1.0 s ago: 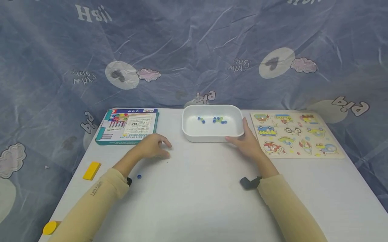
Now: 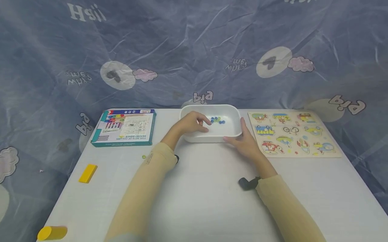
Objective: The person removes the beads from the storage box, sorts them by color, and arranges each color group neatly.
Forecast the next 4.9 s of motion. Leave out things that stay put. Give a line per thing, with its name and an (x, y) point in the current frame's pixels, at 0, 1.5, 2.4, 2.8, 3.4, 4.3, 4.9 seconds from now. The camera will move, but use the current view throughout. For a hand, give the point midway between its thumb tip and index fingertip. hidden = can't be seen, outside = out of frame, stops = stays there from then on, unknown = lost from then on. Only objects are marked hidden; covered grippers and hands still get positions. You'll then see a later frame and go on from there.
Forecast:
green glass bead: hidden hidden hidden hidden (228, 120) (179, 134) (172, 155)
left hand: (213, 128) (220, 136) (232, 137) (234, 131) (233, 119) (183, 135) (177, 156)

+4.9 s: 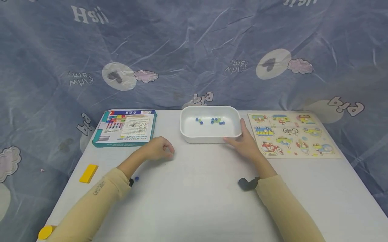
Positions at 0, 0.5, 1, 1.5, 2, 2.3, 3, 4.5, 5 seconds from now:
blue glass bead: (212, 123) (212, 123) (212, 123) (212, 123) (212, 123) (212, 123) (212, 122) (217, 118) (215, 115)
left hand: (177, 156) (176, 159) (176, 158) (178, 151) (205, 128) (218, 121) (218, 124) (221, 117) (219, 116)

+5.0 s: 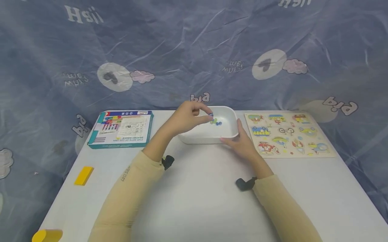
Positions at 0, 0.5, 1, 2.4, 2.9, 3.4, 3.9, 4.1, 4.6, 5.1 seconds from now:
blue glass bead: (212, 116) (161, 137) (143, 164) (142, 177) stops
left hand: (215, 117) (167, 138) (149, 165) (148, 178) (149, 178) (150, 179) (165, 156) (180, 146) (211, 124) (206, 121)

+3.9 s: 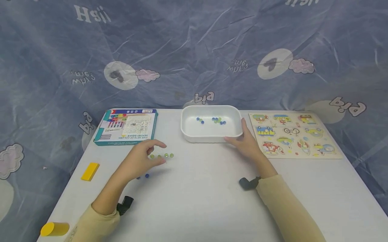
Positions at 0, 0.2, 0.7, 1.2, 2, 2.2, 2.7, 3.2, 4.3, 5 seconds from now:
blue glass bead: (202, 122) (202, 122) (202, 122) (202, 122) (204, 122) (207, 121) (208, 119) (190, 125) (156, 172) (153, 177)
left hand: (170, 154) (184, 144) (215, 123) (210, 120) (209, 123) (212, 122) (211, 119) (193, 127) (162, 175) (159, 180)

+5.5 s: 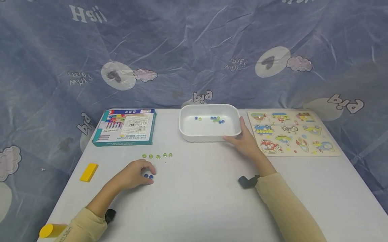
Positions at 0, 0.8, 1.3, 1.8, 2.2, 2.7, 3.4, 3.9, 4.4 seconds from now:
green glass bead: (214, 121) (214, 121) (214, 121) (214, 121) (214, 121) (215, 120) (222, 108) (208, 106) (173, 134)
left hand: (157, 179) (164, 170) (201, 129) (220, 121) (221, 121) (220, 122) (226, 109) (212, 109) (178, 136)

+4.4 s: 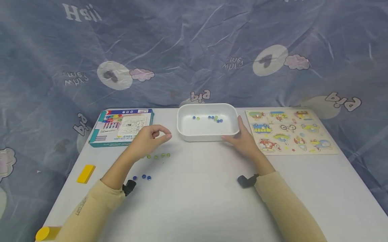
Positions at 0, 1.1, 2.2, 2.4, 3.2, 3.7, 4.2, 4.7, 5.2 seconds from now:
green glass bead: (170, 134) (174, 154) stops
green glass bead: hidden hidden hidden hidden hidden (207, 133) (219, 133) (224, 133) (228, 132)
left hand: (176, 136) (180, 156) (181, 149) (185, 135) (197, 132) (202, 134) (219, 130) (231, 132) (234, 135)

